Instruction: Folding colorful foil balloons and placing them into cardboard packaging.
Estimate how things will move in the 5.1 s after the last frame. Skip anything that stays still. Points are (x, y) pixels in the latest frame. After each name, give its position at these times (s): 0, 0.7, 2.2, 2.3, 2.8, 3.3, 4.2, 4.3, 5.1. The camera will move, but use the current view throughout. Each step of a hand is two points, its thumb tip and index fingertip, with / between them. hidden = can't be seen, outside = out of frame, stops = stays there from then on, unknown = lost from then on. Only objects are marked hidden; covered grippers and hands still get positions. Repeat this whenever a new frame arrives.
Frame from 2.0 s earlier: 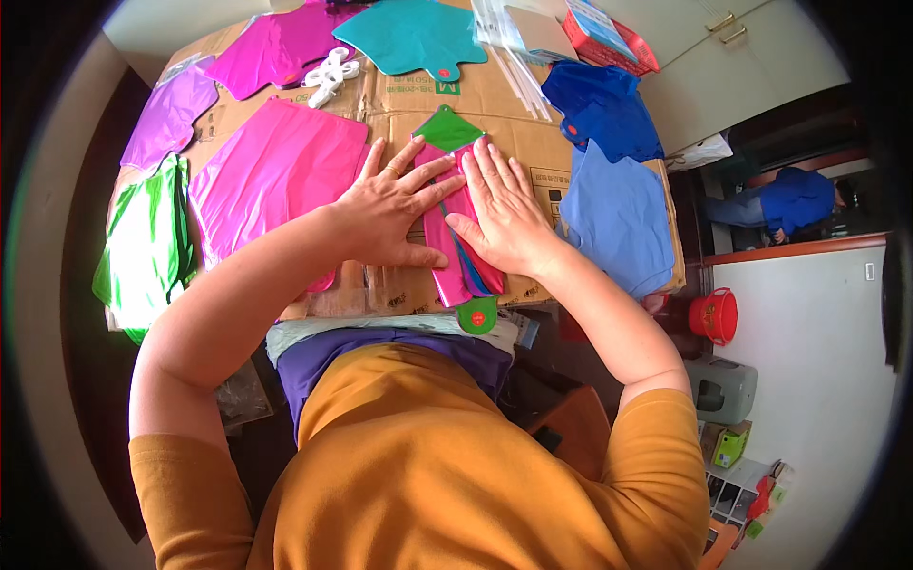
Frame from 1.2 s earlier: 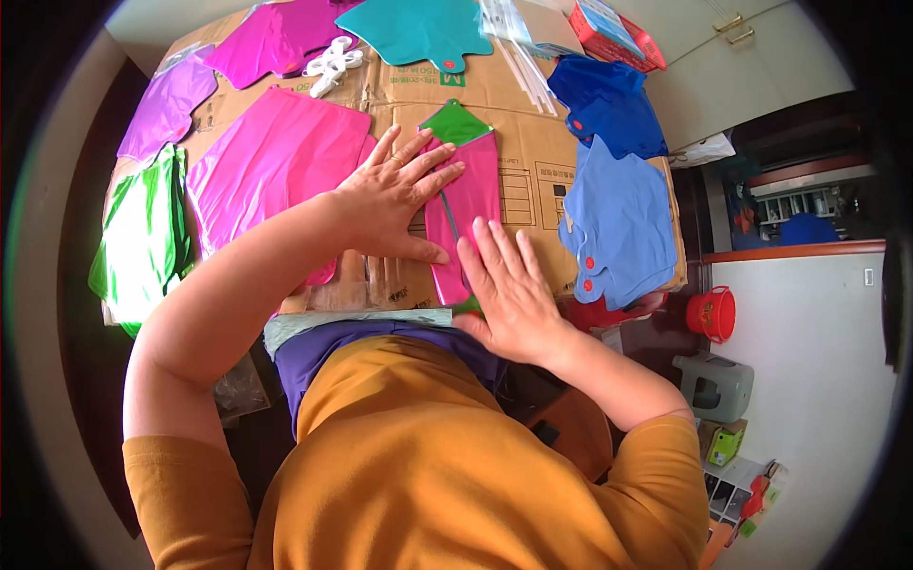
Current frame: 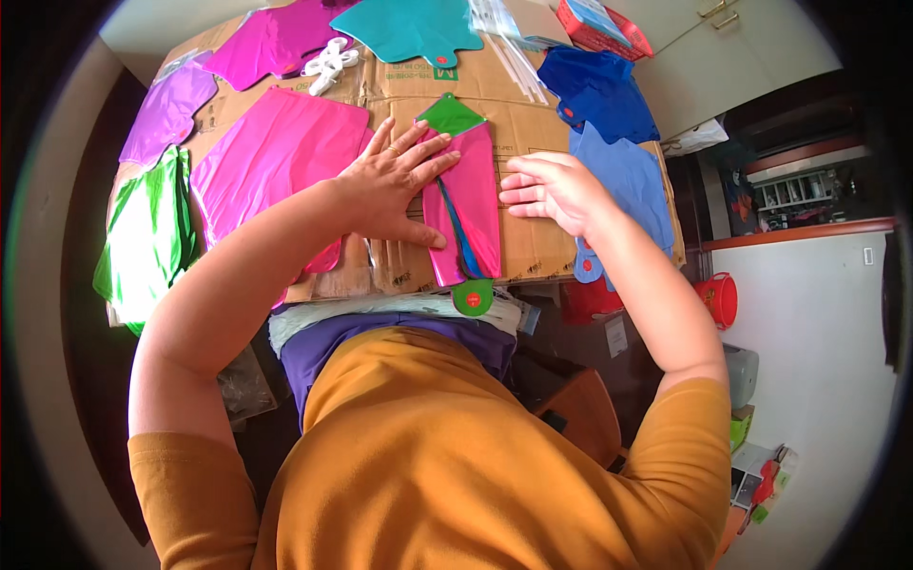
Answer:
folded bundle of pink, blue and green foil balloons: (462, 204) (457, 180) (451, 222) (454, 232) (455, 297) (450, 287) (547, 150) (587, 134) (604, 172)
left hand: (437, 244)/(455, 151) (451, 196)/(460, 191) (419, 220)/(426, 212) (420, 234)/(425, 231) (408, 238)/(443, 238) (399, 230)/(433, 229) (497, 131)/(502, 124) (521, 42)/(516, 41) (534, 34)/(523, 35)
right hand: (513, 158)/(502, 172) (472, 197)/(463, 186) (467, 263)/(451, 256) (481, 239)/(461, 235) (506, 263)/(490, 248) (475, 278)/(465, 239) (546, 168)/(540, 149) (586, 149)/(582, 134) (606, 183)/(602, 166)

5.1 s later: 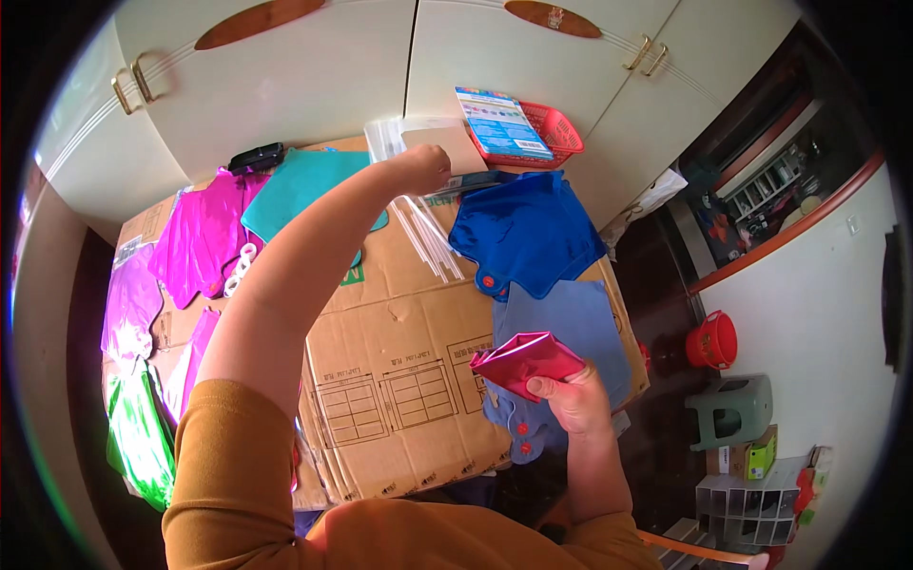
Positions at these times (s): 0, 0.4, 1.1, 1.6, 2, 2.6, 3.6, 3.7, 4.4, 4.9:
folded bundle of pink, blue and green foil balloons: (526, 363) (534, 365) (402, 447) (400, 487) (395, 476) (387, 483) (374, 481) (393, 474) (393, 478) (392, 503)
cardboard backing card with blue barcode flap: (454, 150) (458, 148) (379, 489) (384, 469) (387, 465) (380, 477) (381, 479) (387, 465) (389, 465) (386, 484)
small white ribbon coil: (233, 285) (233, 285) (233, 285) (233, 285) (233, 285) (233, 285) (233, 285) (233, 285) (379, 429) hidden
left hand: (449, 176)/(440, 178) (443, 175)/(436, 171) (361, 528)/(367, 527) (395, 514)/(398, 502) (388, 493)/(393, 492) (387, 492)/(393, 490) (387, 493)/(397, 491) (386, 494)/(396, 493) (379, 497)/(390, 496) (376, 511)/(392, 506)
right hand: (528, 378)/(525, 354) (534, 382)/(534, 355) (417, 462)/(415, 450) (415, 503)/(407, 486) (422, 493)/(414, 472) (388, 509)/(353, 443) (377, 492)/(336, 454) (301, 386)/(282, 370) (380, 426)/(378, 419) (405, 496)/(402, 494)

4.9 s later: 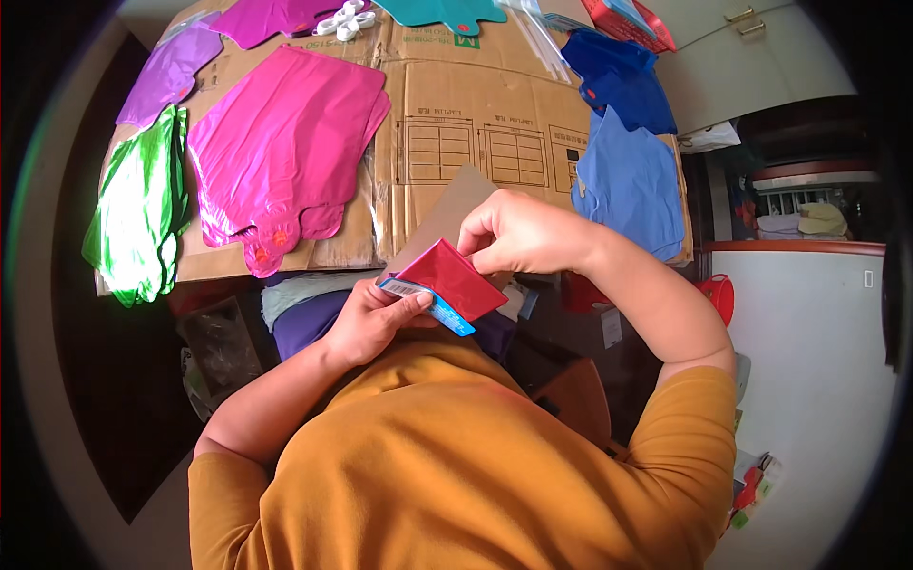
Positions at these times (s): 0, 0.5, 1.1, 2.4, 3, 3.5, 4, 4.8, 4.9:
folded bundle of pink, blue and green foil balloons: (451, 279) (443, 260) (440, 262) (392, 155) (377, 161) (305, 234) (434, 260) (564, 337) (547, 322)
cardboard backing card with blue barcode flap: (454, 249) (445, 230) (443, 235) (414, 125) (399, 125) (316, 189) (439, 233) (545, 345) (526, 307)
clear plastic packaging bag: hidden hidden hidden (511, 9) outside (478, 163) (451, 135) (471, 160) (468, 163)
left hand: (425, 292)/(443, 290) (419, 283)/(430, 288) (421, 279)/(433, 276) (364, 172)/(372, 174) (354, 182)/(358, 183) (288, 266)/(299, 270) (414, 287)/(428, 289) (426, 186)/(432, 170) (416, 184)/(421, 175)
right hand: (478, 264)/(470, 264) (449, 239)/(440, 255) (442, 255)/(434, 254) outside outside (437, 81)/(452, 89) (466, 293)/(444, 289) (575, 340)/(575, 336) (563, 327)/(571, 320)

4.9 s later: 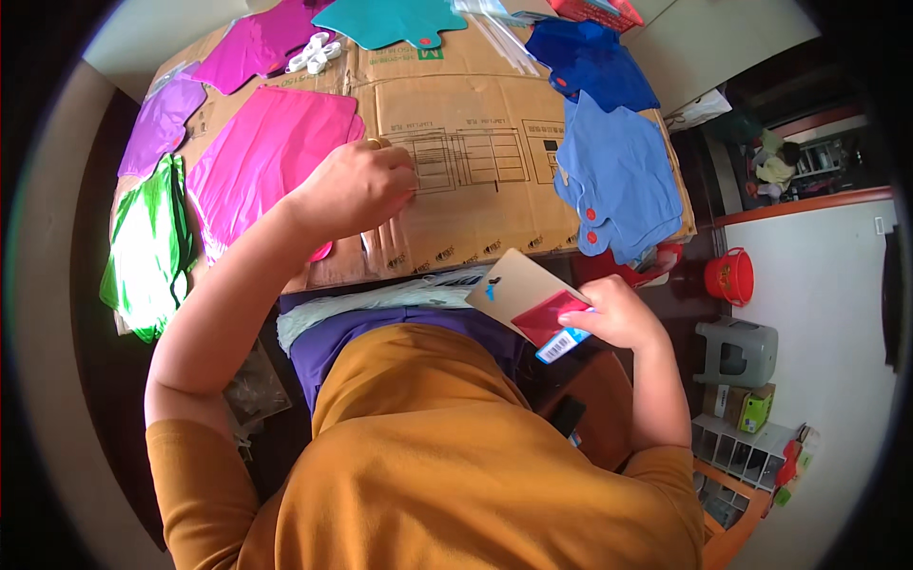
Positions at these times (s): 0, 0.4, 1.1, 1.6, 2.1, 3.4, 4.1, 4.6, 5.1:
folded bundle of pink, blue and green foil balloons: (551, 315) (548, 320) (506, 297) (499, 268) (498, 271) (450, 294) (458, 287) (456, 282) (465, 283)
cardboard backing card with blue barcode flap: (528, 302) (533, 319) (480, 284) (481, 254) (481, 256) (436, 267) (450, 268) (452, 261) (458, 265)
clear plastic packaging bag: (447, 168) (450, 170) (446, 149) (442, 162) (445, 162) (419, 183) (432, 196) (437, 195) (443, 199)
left hand: (400, 196)/(403, 187) (416, 201)/(422, 187) (421, 193)/(417, 180) (409, 203)/(412, 194) (403, 209)/(410, 200) (413, 230)/(451, 179) (400, 263)/(420, 211) (391, 274)/(421, 228) (404, 263)/(422, 242)
right hand: (567, 318)/(575, 310) (568, 322)/(573, 313) (523, 302)/(513, 300) (516, 270)/(512, 273) (517, 274)/(502, 268) (462, 297)/(450, 290) (467, 292)/(457, 293) (468, 287)/(461, 292) (475, 288)/(465, 285)

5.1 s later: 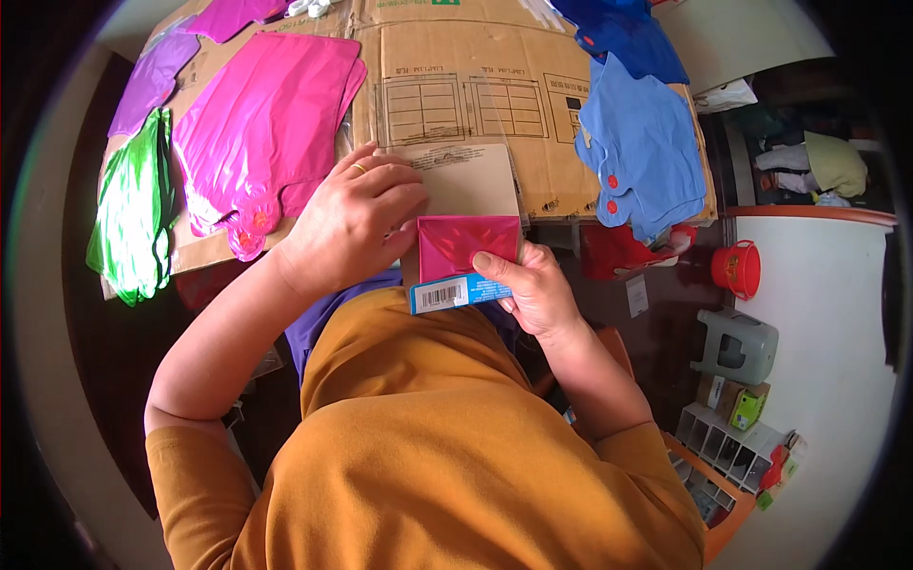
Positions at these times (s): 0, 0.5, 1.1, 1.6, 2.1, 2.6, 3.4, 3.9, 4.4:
folded bundle of pink, blue and green foil balloons: (468, 247) (465, 248) (458, 235) (455, 246) (447, 241) (439, 232) (439, 205) (434, 203) (444, 215)
cardboard backing card with blue barcode flap: (461, 225) (459, 226) (448, 215) (446, 225) (433, 222) (431, 213) (427, 186) (420, 182) (438, 194)
clear plastic packaging bag: (448, 150) (449, 149) (440, 148) (436, 153) (427, 159) (429, 184) (426, 176) (415, 171) (436, 185)
left hand: (400, 220)/(422, 197) (404, 217)/(419, 200) (426, 218)/(429, 188) (429, 225)/(440, 206) (409, 240)/(427, 213) (411, 258)/(419, 250) (422, 242)/(435, 225) (391, 256)/(418, 248) (405, 256)/(426, 250)
right hand: (479, 252)/(468, 249) (475, 256)/(465, 254) (461, 244)/(459, 251) (452, 256)/(453, 247) (443, 251)/(445, 242) (448, 235)/(456, 238) (479, 252)/(467, 235) (479, 255)/(463, 230) (488, 242)/(482, 247)

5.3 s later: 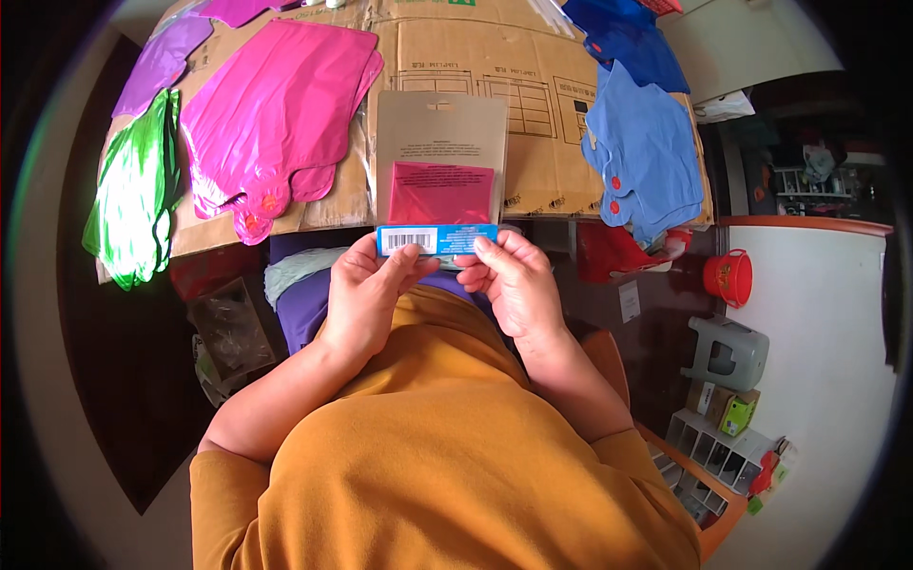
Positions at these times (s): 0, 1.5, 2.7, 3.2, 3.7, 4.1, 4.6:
folded bundle of pink, blue and green foil balloons: (442, 194) (460, 179) (458, 182) (462, 191) stops
cardboard backing card with blue barcode flap: (441, 172) (449, 158) (452, 156) (455, 165) stops
left hand: (409, 244)/(415, 236) (431, 173)/(429, 144) (430, 78)/(428, 84) (439, 79)/(431, 89) (438, 78)/(421, 94) (420, 97)/(419, 107) (430, 99)/(419, 110)

